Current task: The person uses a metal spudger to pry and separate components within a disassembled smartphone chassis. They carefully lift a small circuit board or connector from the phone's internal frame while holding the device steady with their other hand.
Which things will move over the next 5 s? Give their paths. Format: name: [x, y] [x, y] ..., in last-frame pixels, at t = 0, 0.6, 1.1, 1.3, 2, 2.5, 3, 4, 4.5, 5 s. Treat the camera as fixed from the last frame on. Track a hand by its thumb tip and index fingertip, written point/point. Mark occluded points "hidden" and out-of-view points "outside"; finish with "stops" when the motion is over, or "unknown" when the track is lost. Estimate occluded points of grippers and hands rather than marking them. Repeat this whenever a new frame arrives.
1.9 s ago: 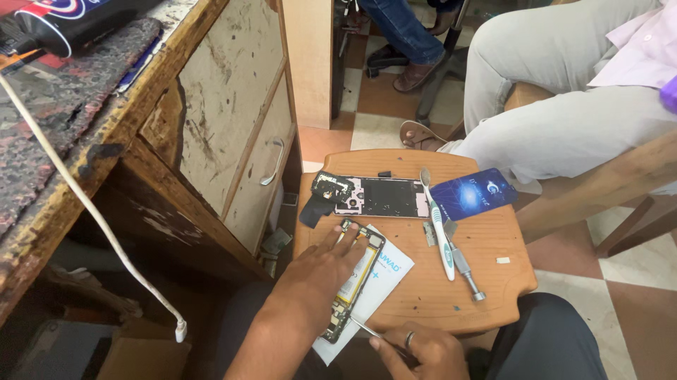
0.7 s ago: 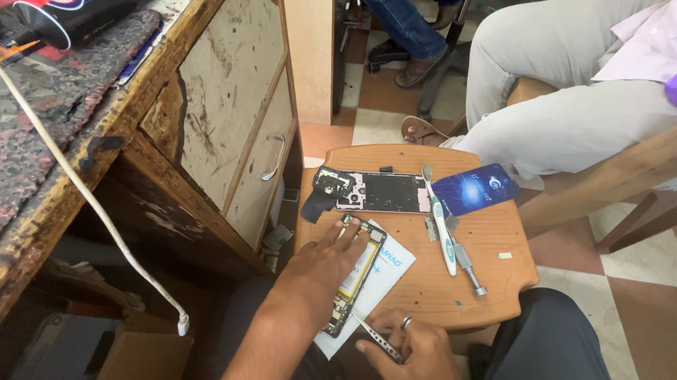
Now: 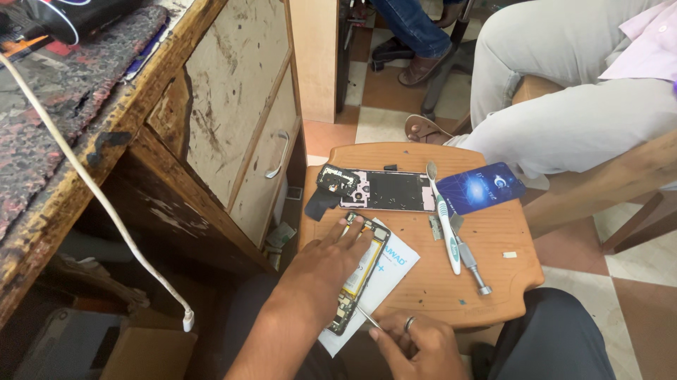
thin metal spudger tool: [379, 327] [382, 334] [379, 329] [374, 325] [374, 319] [374, 319] [374, 319] [384, 320] [389, 305] [408, 314]
left hand: [318, 288]/[367, 229] [318, 288]/[365, 229] [318, 288]/[366, 228] [320, 286]/[367, 229] [319, 289]/[366, 229] [320, 288]/[366, 227] [321, 287]/[367, 228] [322, 291]/[366, 230] [321, 315]/[370, 235] [373, 314]/[384, 303]
right hand: [379, 333]/[380, 322] [374, 337]/[377, 323] [377, 334]/[377, 323] [377, 326]/[371, 325] [379, 326]/[378, 316] [380, 326]/[378, 321] [378, 328]/[379, 319] [385, 323]/[383, 309] [394, 314]/[387, 292] [416, 324]/[412, 310]

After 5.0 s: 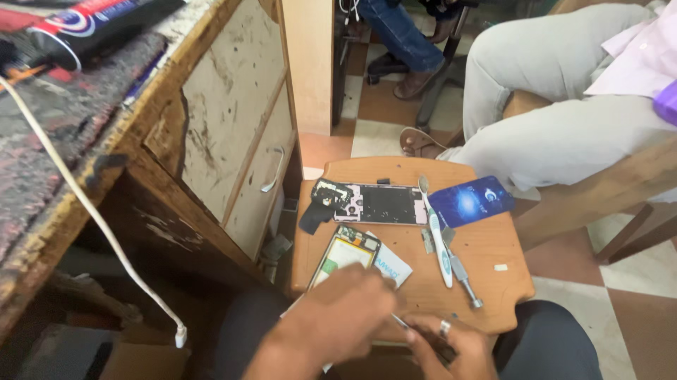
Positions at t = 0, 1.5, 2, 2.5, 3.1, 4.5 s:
opened smartphone chassis with battery: [341, 272] [337, 277] [344, 288] [347, 287] stops
thin metal spudger tool: [403, 324] hidden [474, 366] [390, 346] [388, 347] [385, 350]
left hand: [367, 326]/[378, 314] [417, 346]/[409, 351] [343, 314]/[383, 275] [341, 319]/[352, 254] [344, 320]/[351, 254] [342, 314]/[352, 259]

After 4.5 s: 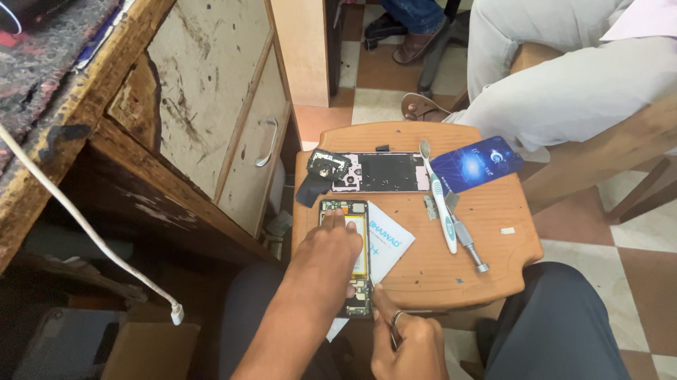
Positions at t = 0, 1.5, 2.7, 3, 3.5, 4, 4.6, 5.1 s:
thin metal spudger tool: [386, 322] [387, 318] [386, 319] [386, 320] [387, 317] [384, 318] [382, 302] [386, 309]
left hand: [341, 289]/[349, 233] [341, 286]/[350, 227] [338, 272]/[350, 226] [336, 270]/[349, 231] [337, 269]/[349, 236] [339, 274]/[348, 230] [336, 270]/[348, 225] [341, 277]/[351, 223]
right hand: [382, 317]/[378, 285] [383, 312]/[379, 281] [381, 319]/[378, 283] [381, 317]/[379, 281] [382, 318]/[379, 283] [384, 318]/[377, 286] [378, 298]/[376, 268] [382, 305]/[379, 276]

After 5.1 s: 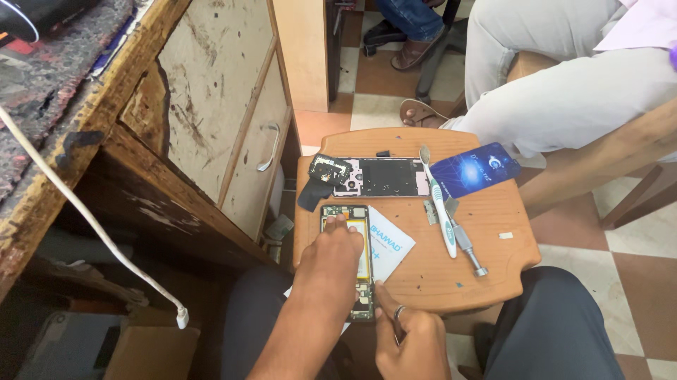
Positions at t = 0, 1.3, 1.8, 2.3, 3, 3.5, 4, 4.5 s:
thin metal spudger tool: [386, 315] [385, 299] [384, 298] [384, 297] [383, 291] [381, 296] [377, 291] [381, 288]
left hand: [341, 282]/[352, 229] [342, 275]/[351, 241] [348, 283]/[352, 241] [350, 296]/[354, 237] [344, 278]/[355, 229] [343, 274]/[354, 228] [346, 277]/[358, 229] [349, 268]/[356, 232]
right hand: [382, 311]/[379, 281] [382, 298]/[376, 268] [380, 299]/[377, 267] [379, 296]/[373, 264] [379, 293]/[373, 264] [378, 294]/[374, 262] [381, 296]/[373, 272] [383, 294]/[380, 294]

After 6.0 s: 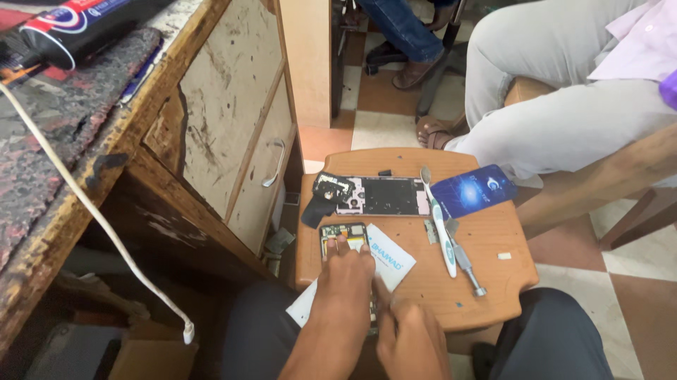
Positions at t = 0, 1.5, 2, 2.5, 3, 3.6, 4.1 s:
thin metal spudger tool: [385, 304] [398, 333] [393, 339] [386, 312] [394, 332] [391, 307] [388, 312]
left hand: [355, 286]/[359, 246] [360, 313]/[355, 242] [355, 297]/[354, 246] [358, 287]/[356, 252] [360, 280]/[359, 254] [357, 275]/[359, 260] [360, 269]/[357, 249]
right hand: [386, 301]/[383, 288] [392, 328]/[385, 296] [388, 332]/[382, 297] [385, 317]/[381, 286] [388, 320]/[382, 291] [388, 307]/[380, 281] [385, 310]/[378, 277]

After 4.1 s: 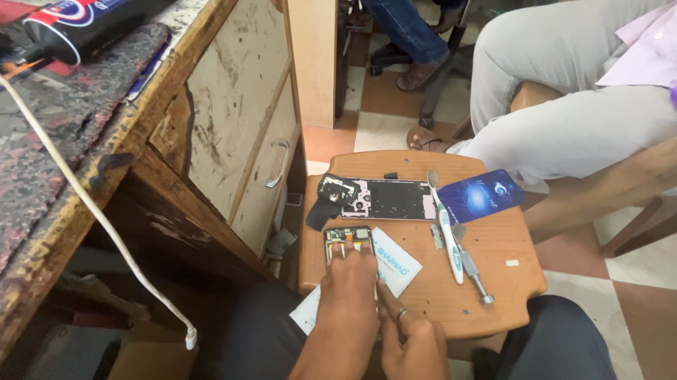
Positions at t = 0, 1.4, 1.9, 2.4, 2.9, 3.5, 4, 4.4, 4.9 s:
thin metal spudger tool: [390, 312] [398, 336] [398, 347] [389, 323] [393, 308] [384, 294] [389, 294] [428, 322] [394, 305]
left hand: [363, 268]/[360, 247] [364, 295]/[359, 239] [367, 297]/[360, 242] [364, 294]/[361, 247] [363, 293]/[363, 260] [359, 303]/[357, 234] [361, 293]/[371, 265] [367, 306]/[372, 298] [341, 329]/[329, 303]
right hand: [388, 310]/[381, 276] [393, 329]/[393, 302] [394, 340]/[385, 302] [389, 330]/[385, 307] [388, 305]/[383, 289] [387, 309]/[393, 275] [396, 309]/[388, 286] [444, 332]/[423, 312] [388, 311]/[388, 286]

